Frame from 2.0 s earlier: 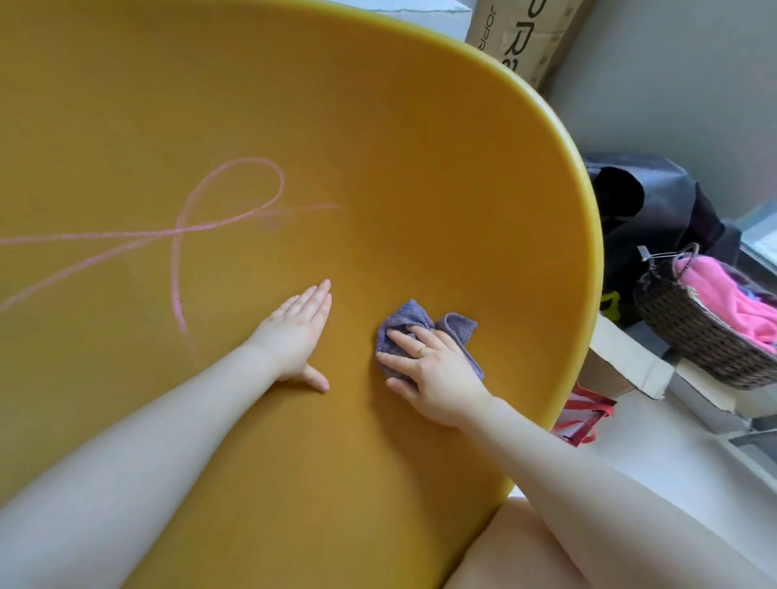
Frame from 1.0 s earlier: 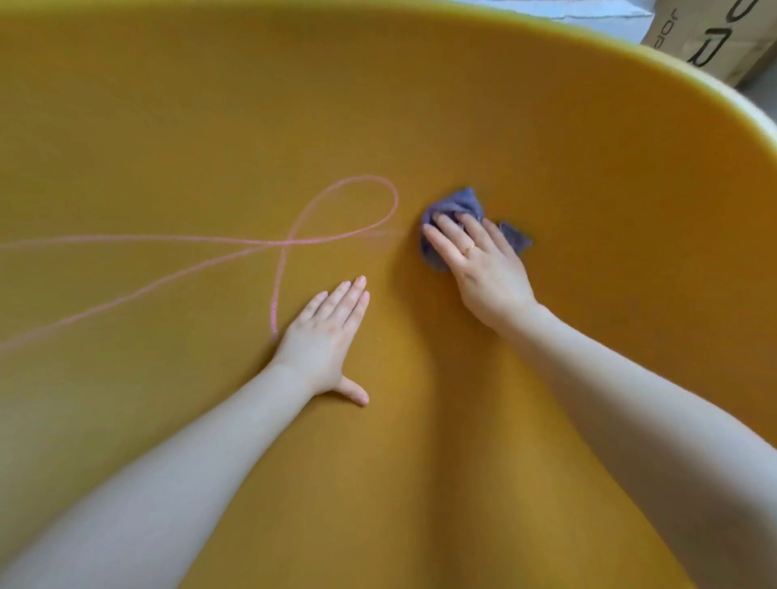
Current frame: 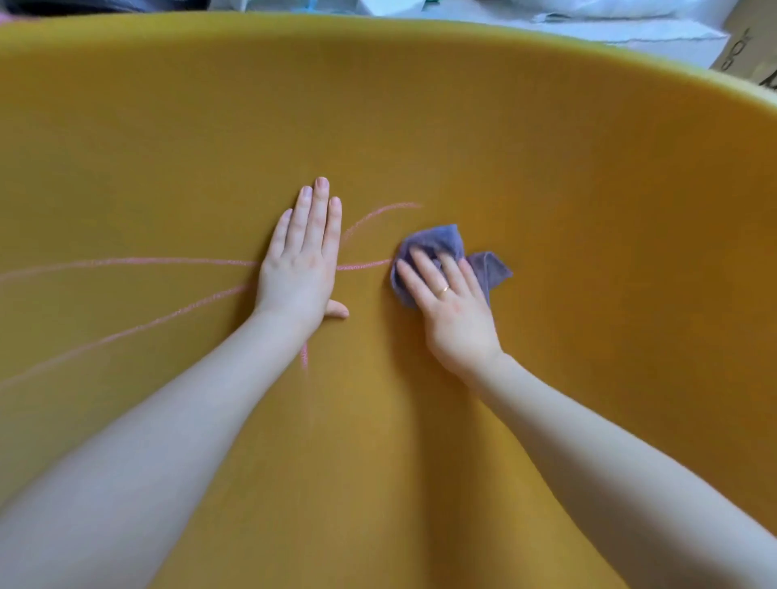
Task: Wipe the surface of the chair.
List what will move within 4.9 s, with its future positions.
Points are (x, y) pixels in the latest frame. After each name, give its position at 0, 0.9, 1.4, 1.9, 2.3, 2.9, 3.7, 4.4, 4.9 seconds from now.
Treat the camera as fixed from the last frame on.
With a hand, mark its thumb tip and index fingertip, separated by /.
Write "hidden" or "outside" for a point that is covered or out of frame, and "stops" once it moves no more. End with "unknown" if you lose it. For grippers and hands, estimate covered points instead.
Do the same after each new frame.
purple cleaning cloth: (442, 261) (411, 303) (461, 97) (408, 220) (388, 206) (390, 93) (352, 148) (339, 121) (331, 334)
left hand: (349, 310)/(331, 191) (350, 308)/(328, 190) (338, 284)/(294, 141) (299, 295)/(302, 155) (287, 305)/(297, 163) (288, 307)/(274, 159) (265, 330)/(222, 195) (262, 337)/(224, 199) (257, 334)/(217, 212)
right hand: (432, 296)/(409, 259) (409, 334)/(377, 301) (447, 147)/(428, 77) (400, 260)/(372, 222) (373, 234)/(350, 203) (374, 132)/(353, 76) (341, 179)/(312, 140) (328, 172)/(300, 105) (312, 376)/(306, 338)

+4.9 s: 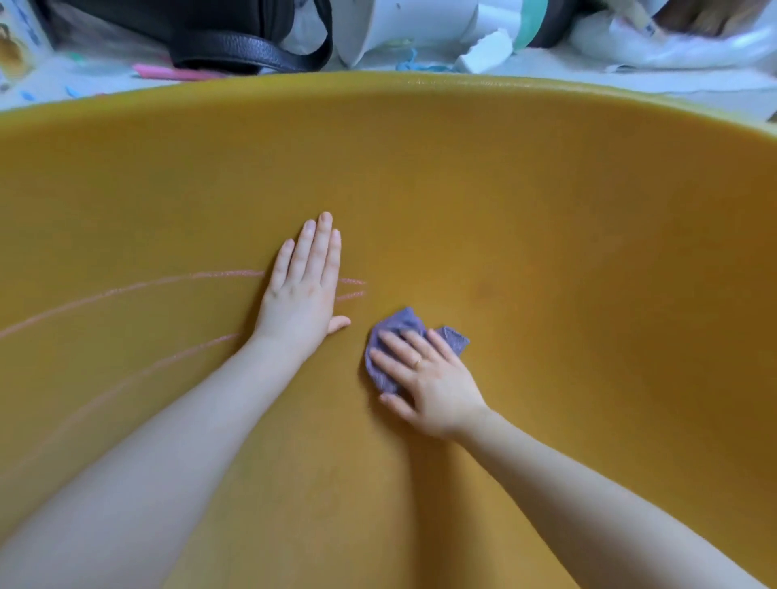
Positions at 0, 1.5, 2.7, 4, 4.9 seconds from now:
purple cleaning cloth: (404, 346) (335, 358) (361, 145) (327, 189) (276, 149)
left hand: (339, 343)/(317, 232) (283, 367)/(285, 250) (288, 354)/(267, 235) (252, 347)/(204, 223) (215, 364)/(139, 227)
right hand: (388, 384)/(379, 349) (322, 393)/(298, 355) (336, 192)/(322, 135) (306, 226)/(290, 181) (251, 190)/(231, 138)

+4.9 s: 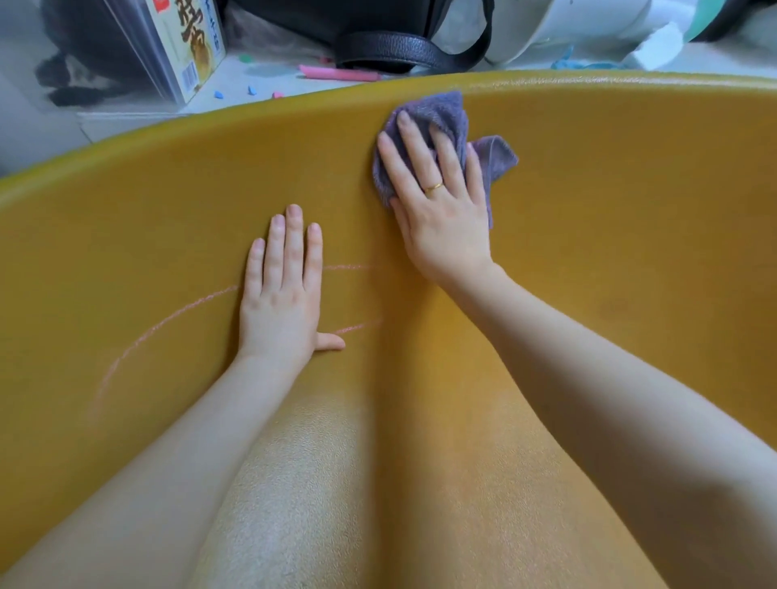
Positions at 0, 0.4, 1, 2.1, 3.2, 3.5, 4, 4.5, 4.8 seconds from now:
purple cleaning cloth: (432, 148) (410, 342) (384, 284) (400, 393) (424, 429) (466, 481) (505, 500) (489, 557) (528, 564)
left hand: (339, 353)/(296, 218) (342, 359)/(295, 229) (336, 368)/(288, 231) (331, 387)/(301, 278) (342, 400)/(297, 276) (389, 392)/(374, 344) (459, 456)/(472, 476) (453, 494)/(476, 519) (449, 523)/(462, 559)
right hand: (400, 187)/(391, 136) (401, 381)/(375, 358) (357, 319)/(342, 284) (400, 421)/(375, 399) (435, 378)/(415, 382) (500, 423)/(464, 451) (556, 417)/(551, 447) (514, 503)/(525, 513) (543, 456)/(562, 482)

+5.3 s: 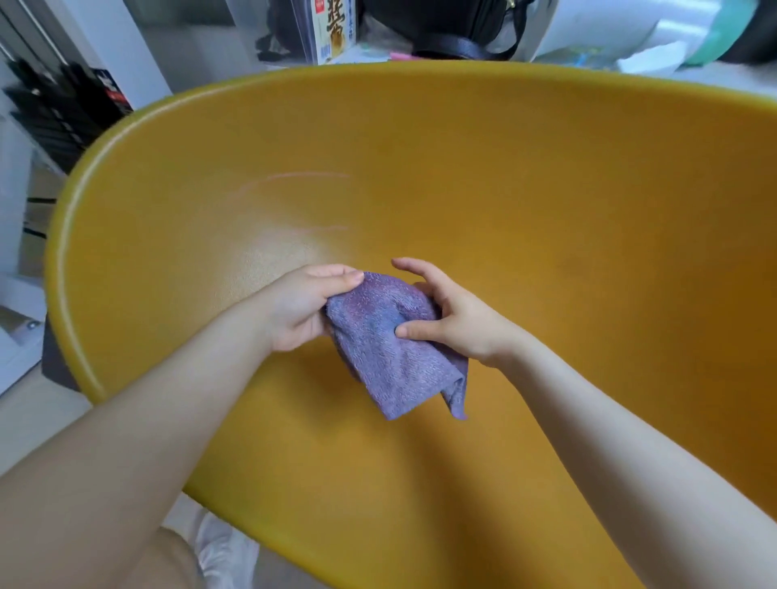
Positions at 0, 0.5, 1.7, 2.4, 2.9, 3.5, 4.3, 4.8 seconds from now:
purple cleaning cloth: (391, 342) (372, 301) (331, 247) (337, 231) (335, 157) (329, 96) (299, 116) (295, 253)
left hand: (364, 275)/(373, 281) (356, 295)/(360, 281) (303, 245)/(280, 151) (303, 245)/(280, 150) (305, 243)/(280, 150) (303, 243)/(279, 151) (273, 243)/(234, 149) (277, 238)/(237, 146)
right hand: (393, 332)/(387, 264) (378, 277)/(396, 279) (333, 250)/(327, 235) (331, 234)/(335, 238) (339, 162)/(334, 162) (337, 104)/(331, 99) (302, 117)/(302, 115) (295, 254)/(292, 252)

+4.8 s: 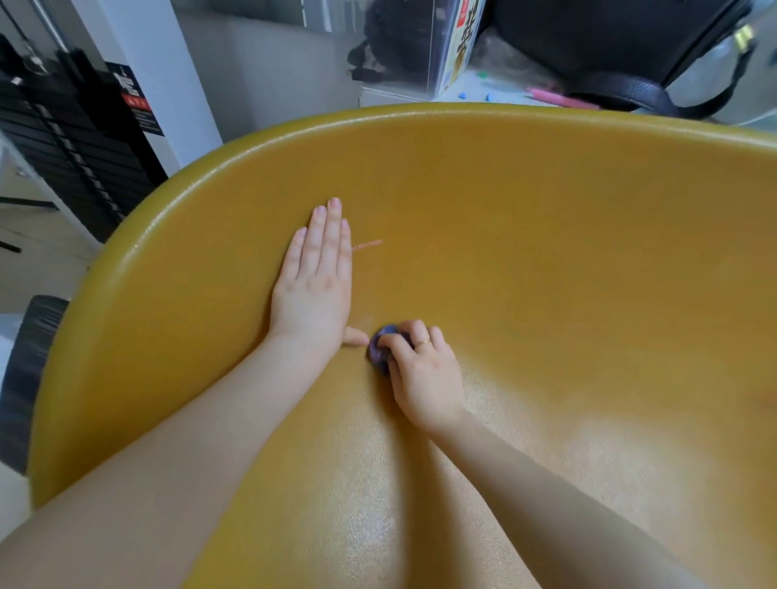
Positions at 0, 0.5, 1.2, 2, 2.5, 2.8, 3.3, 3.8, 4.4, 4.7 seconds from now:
purple cleaning cloth: (388, 347) (375, 236) (376, 203) (351, 226) (337, 307) (343, 231) (315, 258) (195, 265) (324, 154) (156, 392)
left hand: (371, 331)/(337, 205) (331, 334)/(328, 211) (334, 337)/(325, 218) (287, 366)/(287, 231) (296, 363)/(291, 230) (294, 354)/(296, 234) (253, 243)/(300, 188) (181, 191)/(195, 143) (173, 197)/(201, 146) (190, 215)/(201, 152)
right hand: (390, 350)/(383, 345) (383, 241)/(369, 233) (383, 200)/(374, 189) (358, 232)/(343, 213) (338, 308)/(326, 297) (348, 244)/(334, 221) (324, 259)/(309, 243) (201, 266)/(182, 227) (330, 163)/(332, 137) (154, 406)/(125, 382)

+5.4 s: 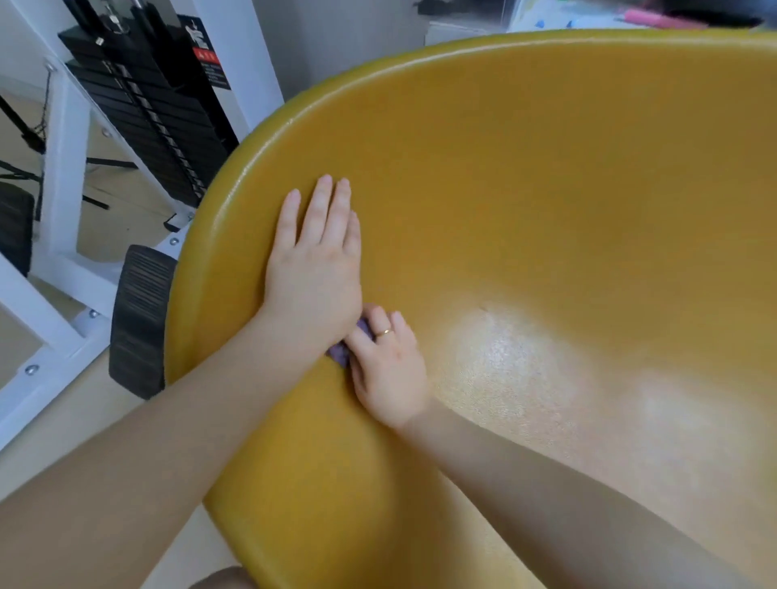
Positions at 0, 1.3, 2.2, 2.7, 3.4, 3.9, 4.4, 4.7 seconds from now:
purple cleaning cloth: (348, 344) (485, 245) (488, 429) (620, 462) (608, 434) (533, 447) outside outside
left hand: (355, 263)/(347, 205) (381, 321)/(395, 210) (394, 448)/(419, 361) outside/(388, 452) (478, 520)/(488, 400) (484, 525)/(493, 401) (485, 558)/(485, 477) outside/(482, 529)
right hand: (353, 342)/(337, 326) (487, 255)/(480, 235) (493, 426)/(483, 413) (626, 465)/(608, 442) (612, 434)/(599, 410) (537, 461)/(524, 426) outside outside

